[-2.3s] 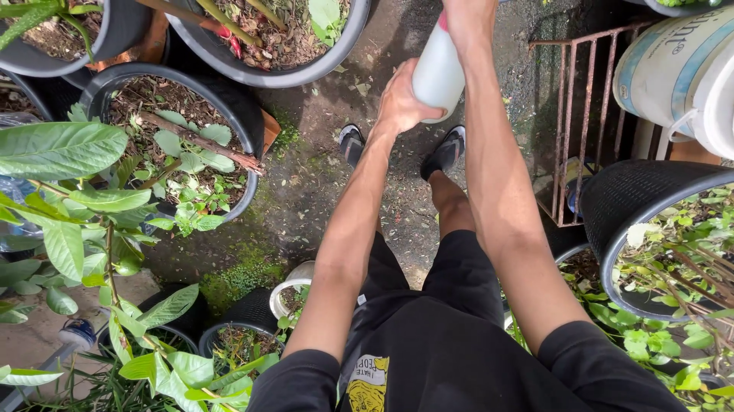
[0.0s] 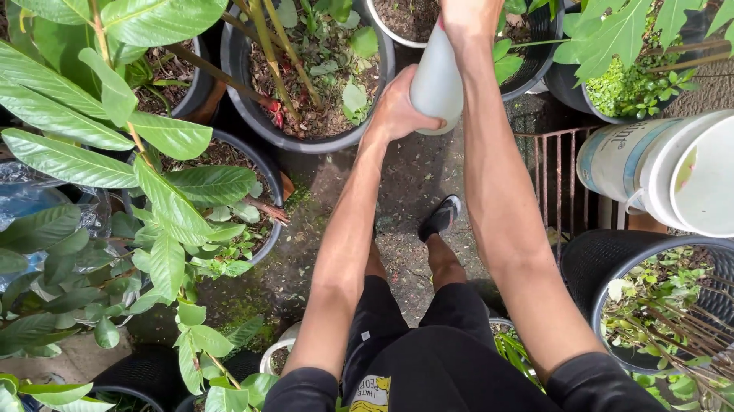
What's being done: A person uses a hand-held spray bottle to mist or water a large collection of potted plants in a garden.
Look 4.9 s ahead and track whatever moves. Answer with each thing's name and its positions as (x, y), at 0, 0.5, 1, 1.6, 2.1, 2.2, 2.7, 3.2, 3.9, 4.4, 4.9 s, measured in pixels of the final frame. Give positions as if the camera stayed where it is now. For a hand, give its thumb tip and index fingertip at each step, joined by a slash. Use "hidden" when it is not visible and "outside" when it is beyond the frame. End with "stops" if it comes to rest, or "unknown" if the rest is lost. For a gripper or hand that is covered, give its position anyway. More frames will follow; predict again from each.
white spray bottle with pink trigger: (438, 78) (394, 100) (391, 107) (405, 169) (474, 272) (486, 282) (504, 396) outside (651, 408) (587, 328) (523, 254)
left hand: (441, 126)/(424, 73) (420, 140)/(387, 99) (411, 142)/(379, 109) (427, 185)/(378, 149) (481, 268)/(433, 231) (490, 281)/(445, 241) (504, 371)/(456, 333) (530, 394)/(487, 364) (595, 370)/(562, 355) (574, 321)/(525, 287) (553, 273)/(506, 247)

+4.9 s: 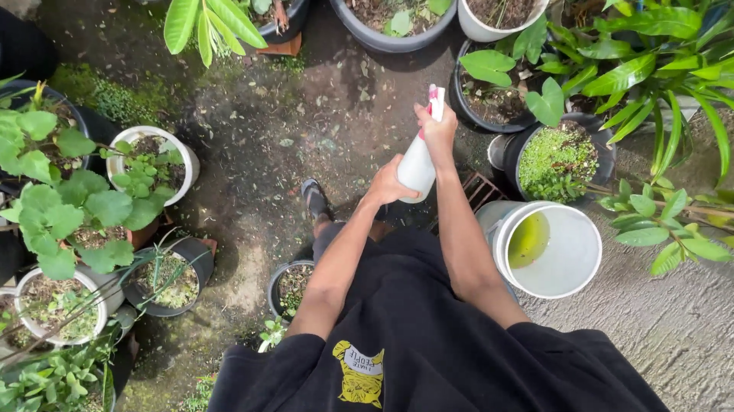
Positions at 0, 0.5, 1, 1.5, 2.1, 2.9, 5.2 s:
white spray bottle with pink trigger: (420, 162) (405, 166) (290, 156) (234, 131) (227, 126) (212, 104) (352, 15)
left hand: (422, 198)/(410, 165) (404, 199)/(394, 166) (297, 191)/(283, 156) (224, 86)/(215, 89) (221, 78)/(211, 79) (202, 56)/(192, 60) outside
right hand: (416, 107)/(423, 116) (399, 110)/(407, 110) (281, 177)/(288, 141) (230, 150)/(248, 128) (221, 142)/(236, 121) (204, 119)/(219, 100) (348, 38)/(350, 6)

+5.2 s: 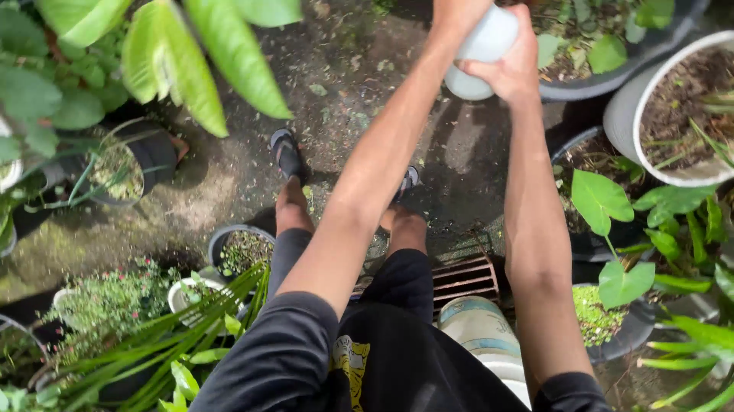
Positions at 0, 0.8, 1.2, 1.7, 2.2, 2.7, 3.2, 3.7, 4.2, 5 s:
white spray bottle with pink trigger: (486, 41) (235, 166) (212, 155) (156, 194) (90, 200) (88, 191) (96, 187) (82, 184) (99, 181) (139, 211)
left hand: (514, 27)/outside (199, 134)/(197, 148) (176, 119)/(176, 127) (117, 178)/(114, 184) (35, 176)/(34, 186) (40, 165)/(46, 172) (56, 148)/(59, 153) (39, 152)/(41, 161) (65, 147)/(66, 151) (99, 195)/(105, 204)
right hand: (458, 68)/(494, 24) (245, 185)/(242, 155) (219, 175)/(221, 145) (174, 215)/(170, 181) (107, 219)/(104, 185) (102, 210)/(100, 185) (100, 206)/(103, 179) (96, 201)/(92, 175) (103, 202)/(103, 174) (156, 225)/(152, 200)

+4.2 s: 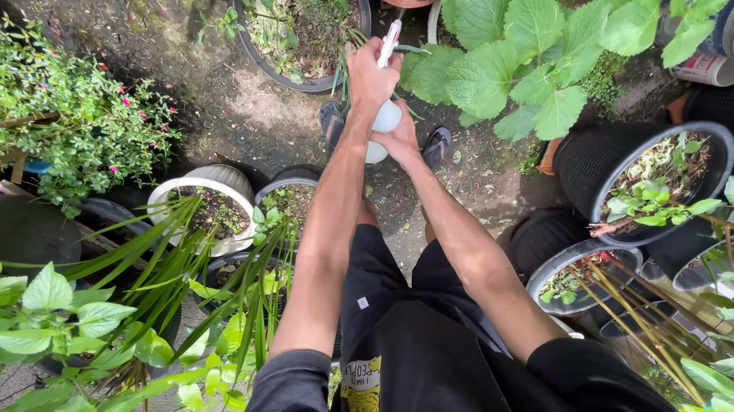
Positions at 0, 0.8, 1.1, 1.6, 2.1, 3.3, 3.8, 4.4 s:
white spray bottle with pink trigger: (385, 118) (375, 172) (387, 158) (390, 155) (380, 107) (404, 10) outside outside
left hand: (402, 57)/(393, 55) (367, 124)/(353, 129) (377, 111)/(365, 121) (370, 107)/(364, 124) (372, 27)/(348, 33) outside outside outside
right hand: (363, 133)/(386, 109) (368, 191)/(376, 159) (379, 179)/(388, 149) (381, 175)/(390, 144) (372, 128)/(374, 81) (366, 32)/outside outside outside

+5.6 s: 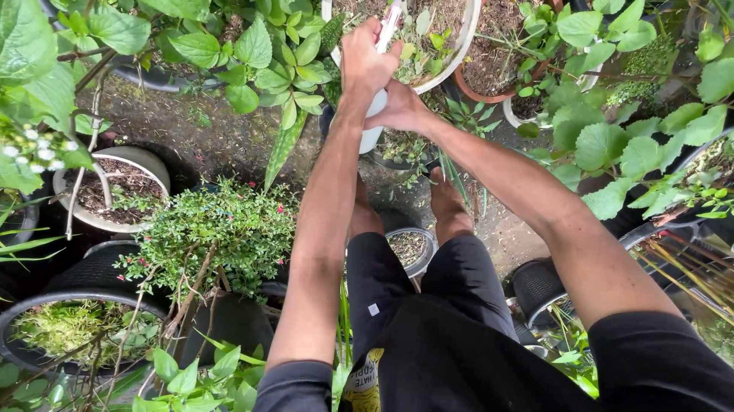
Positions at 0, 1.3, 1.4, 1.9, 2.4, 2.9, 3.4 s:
white spray bottle with pink trigger: (375, 108) (381, 108) (382, 112) (381, 111) (382, 118) (394, 110) (426, 78)
left hand: (402, 46)/(388, 43) (398, 48)/(382, 46) (397, 47)/(380, 58) (399, 54)/(381, 50) (381, 57)/(365, 61) (406, 61)/(370, 51) (443, 112)/(410, 73)
right hand: (361, 129)/(376, 90) (371, 136)/(384, 88) (375, 137)/(385, 90) (378, 132)/(376, 91) (386, 139)/(373, 100) (403, 131)/(383, 91) (402, 46)/(415, 11)

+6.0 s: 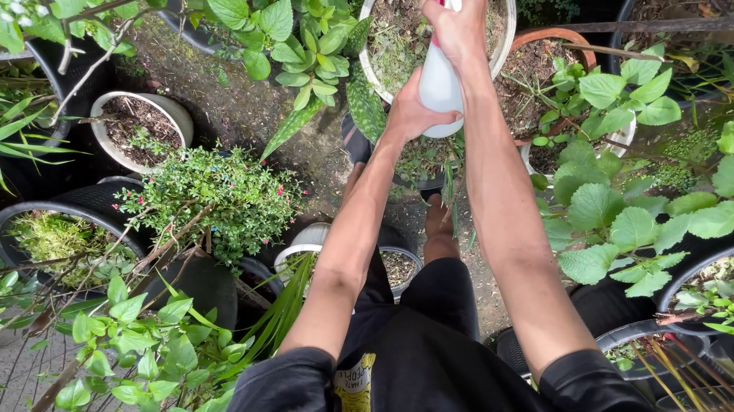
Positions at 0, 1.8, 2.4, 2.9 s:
white spray bottle with pink trigger: (442, 82) (359, 15) (410, 35) (466, 12)
left hand: (457, 116)/(436, 75) (381, 57)/(346, 1) (419, 81)/(404, 36) (475, 62)/outside

